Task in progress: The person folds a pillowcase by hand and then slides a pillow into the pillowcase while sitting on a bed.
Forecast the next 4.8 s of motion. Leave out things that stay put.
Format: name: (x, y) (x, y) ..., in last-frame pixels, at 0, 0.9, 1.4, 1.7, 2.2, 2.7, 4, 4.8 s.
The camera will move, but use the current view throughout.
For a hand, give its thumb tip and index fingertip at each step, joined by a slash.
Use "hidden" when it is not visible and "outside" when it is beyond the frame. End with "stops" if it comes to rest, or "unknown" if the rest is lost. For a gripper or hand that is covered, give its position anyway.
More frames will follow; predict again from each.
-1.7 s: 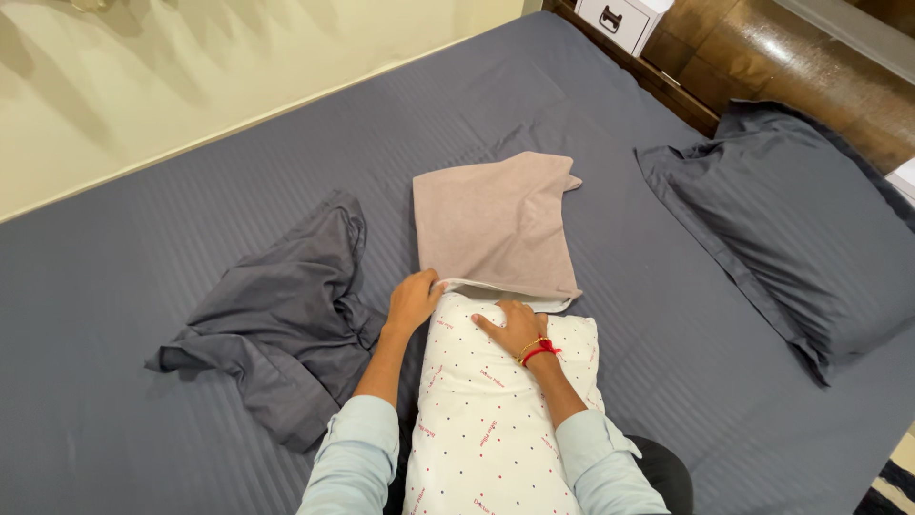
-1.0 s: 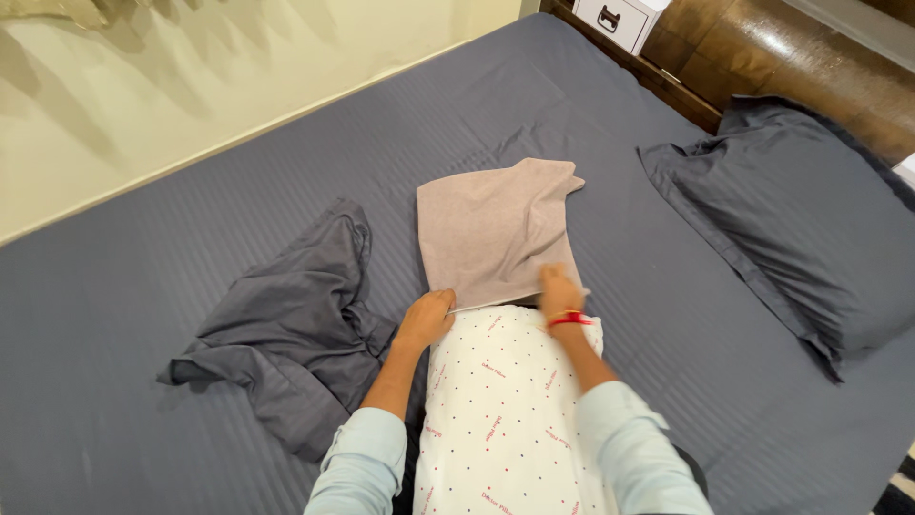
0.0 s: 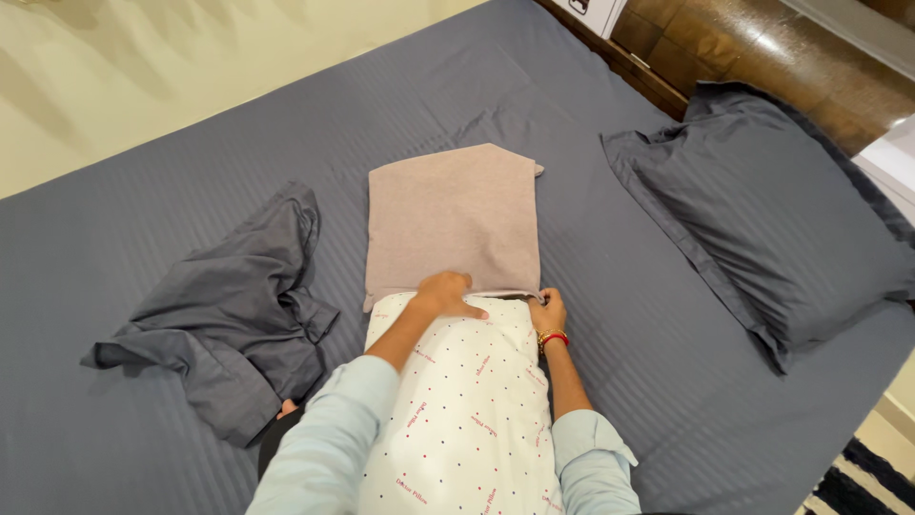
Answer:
beige pillowcase: (455, 225) (454, 246) (458, 246) (460, 245) (454, 246) (468, 248) (463, 255) (448, 267)
white dotted pillow: (460, 412) (466, 425) (460, 422) (459, 419) (454, 422) (455, 431) (472, 430) (456, 433)
left hand: (478, 318)/(466, 288) (442, 313)/(449, 303) (375, 307)/(362, 298) (385, 306)/(389, 296) (373, 314)/(361, 310) (394, 312)/(389, 296) (396, 329)/(393, 316) (364, 348)/(355, 330)
right hand: (530, 293)/(538, 291) (529, 330)/(529, 309) (525, 334)/(532, 323) (525, 336)/(533, 323) (530, 340)/(533, 327) (391, 371)/(408, 318) (544, 336)/(550, 322) (546, 342)/(556, 323)

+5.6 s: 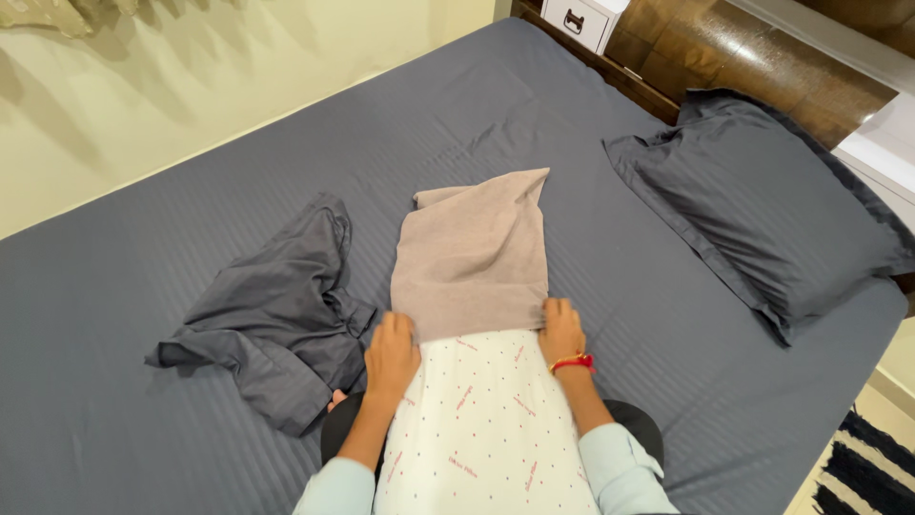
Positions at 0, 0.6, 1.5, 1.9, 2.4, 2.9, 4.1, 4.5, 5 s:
beige pillowcase: (472, 259) (475, 259) (479, 238) (471, 246) (469, 249) (473, 255) (480, 256) (482, 259) (475, 265)
white dotted pillow: (483, 423) (486, 423) (487, 398) (483, 404) (479, 405) (479, 412) (490, 418) stops
left hand: (412, 342)/(409, 329) (397, 324)/(381, 321) (409, 292)/(410, 284) (406, 317)/(406, 305) (401, 324)/(390, 310) (409, 329)/(411, 323) (432, 315)/(427, 301) (428, 321)/(425, 322) (427, 325)/(415, 332)
right hand: (547, 325)/(544, 307) (528, 337)/(527, 328) (550, 285)/(545, 272) (539, 312)/(537, 303) (536, 318)/(537, 313) (550, 325)/(546, 313) (510, 322)/(507, 321) (493, 317)/(496, 316) (503, 312)/(511, 314)

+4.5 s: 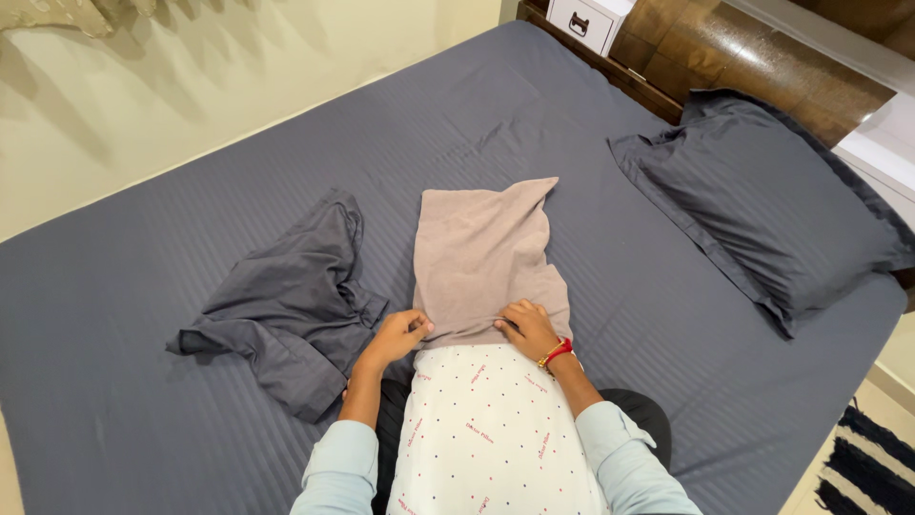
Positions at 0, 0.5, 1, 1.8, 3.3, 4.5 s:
beige pillowcase: (486, 266) (479, 272) (472, 274) (467, 280) (472, 289) (465, 269)
white dotted pillow: (490, 425) (489, 427) (493, 429) (477, 430) (480, 435) (467, 407)
left hand: (432, 328)/(429, 329) (432, 332)/(419, 339) (415, 329)/(410, 323) (387, 334)/(389, 341) (393, 345)/(398, 336) (386, 310)/(386, 301)
right hand: (497, 324)/(500, 324) (507, 320)/(515, 321) (540, 327)/(548, 323) (554, 335)/(559, 354) (546, 330)/(552, 328) (540, 304)/(539, 311)

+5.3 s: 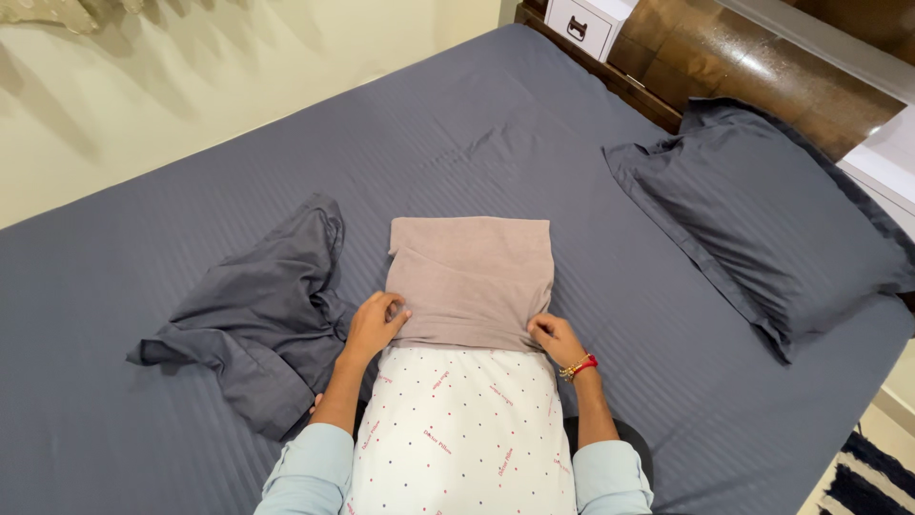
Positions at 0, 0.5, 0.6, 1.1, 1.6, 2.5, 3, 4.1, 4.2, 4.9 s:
left hand: (407, 310)/(401, 306) (408, 315)/(408, 292) (412, 313)/(412, 297) (404, 316)/(404, 312) (394, 305)/(394, 307) (411, 313)/(397, 319) (413, 296)/(393, 288) (414, 309)/(408, 302) (410, 310)/(403, 313) (396, 317)/(390, 320)
right hand: (527, 326)/(526, 331) (528, 326)/(533, 327) (529, 314)/(534, 323) (532, 320)/(536, 317) (553, 317)/(552, 321) (532, 322)/(543, 343) (528, 303)/(542, 338) (523, 309)/(525, 308) (535, 307)/(535, 312) (539, 320)/(542, 329)

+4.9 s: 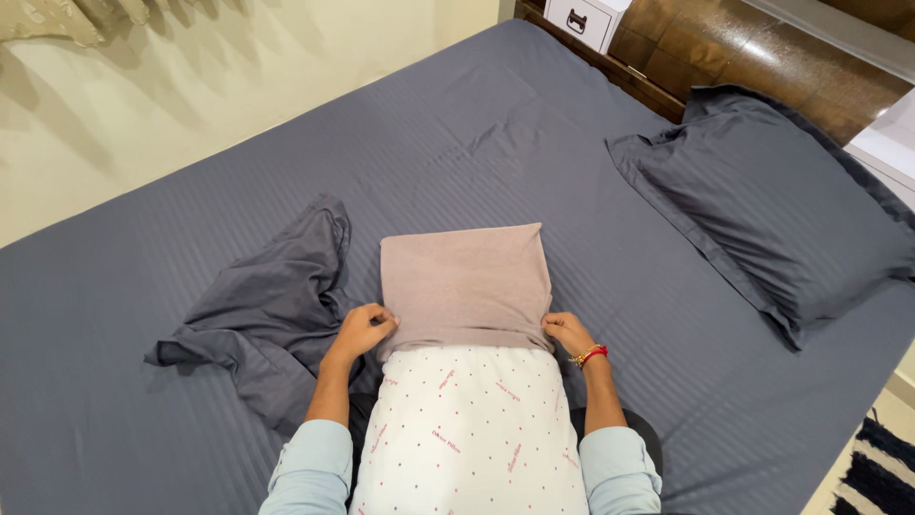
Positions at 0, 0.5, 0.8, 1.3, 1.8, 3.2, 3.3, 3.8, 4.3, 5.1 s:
beige pillowcase: (465, 288) (462, 288) (465, 291) (464, 292) (466, 265) (478, 264) (477, 262) (473, 261) (478, 265) (481, 260)
white dotted pillow: (470, 418) (466, 418) (466, 419) (467, 414) (474, 388) (481, 380) (480, 380) (475, 380) (476, 383) (486, 381)
left hand: (398, 320)/(391, 323) (406, 318)/(399, 316) (414, 318)/(412, 303) (418, 314)/(406, 293) (411, 273)/(386, 245) (426, 283)/(423, 272) (427, 283)/(428, 275) (436, 274)/(439, 256) (441, 271)/(440, 264) (481, 255)/(469, 225)
right hand: (540, 325)/(543, 334) (533, 317)/(536, 317) (519, 324)/(521, 323) (520, 329)/(522, 326) (537, 274)/(539, 266) (534, 285)/(534, 280) (535, 282)/(535, 276) (539, 283)/(545, 282) (557, 287)/(558, 291) (558, 276)/(561, 263)

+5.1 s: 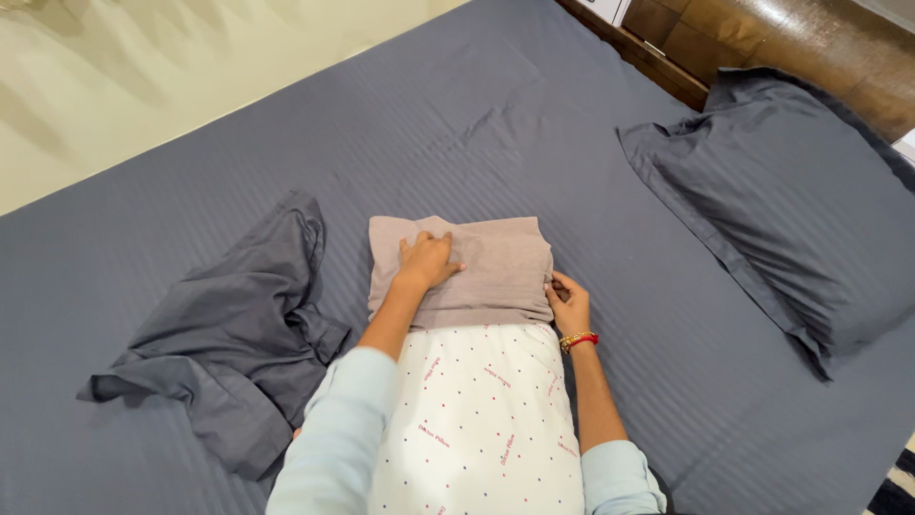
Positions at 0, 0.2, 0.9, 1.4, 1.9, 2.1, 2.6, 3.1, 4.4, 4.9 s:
beige pillowcase: (463, 273) (465, 273) (446, 287) (449, 290) (446, 289) (440, 294) stops
white dotted pillow: (476, 401) (474, 401) (448, 416) (461, 416) (453, 414) (450, 421) stops
left hand: (462, 269)/(448, 237) (450, 248)/(449, 246) (383, 311)/(375, 300) (382, 314)/(375, 307) (377, 319)/(366, 327) (369, 307)/(355, 317) (384, 326)/(386, 326) (393, 327)/(391, 321) (376, 293)/(348, 295) (389, 297)/(348, 282)
right hand: (544, 283)/(547, 269) (543, 292)/(554, 278) (514, 310)/(515, 305) (533, 292)/(534, 291) (503, 306)/(497, 301) (503, 319)/(501, 321) (490, 311)/(494, 308) (499, 316)/(496, 323) (492, 319)/(497, 310) (490, 328)/(508, 277)

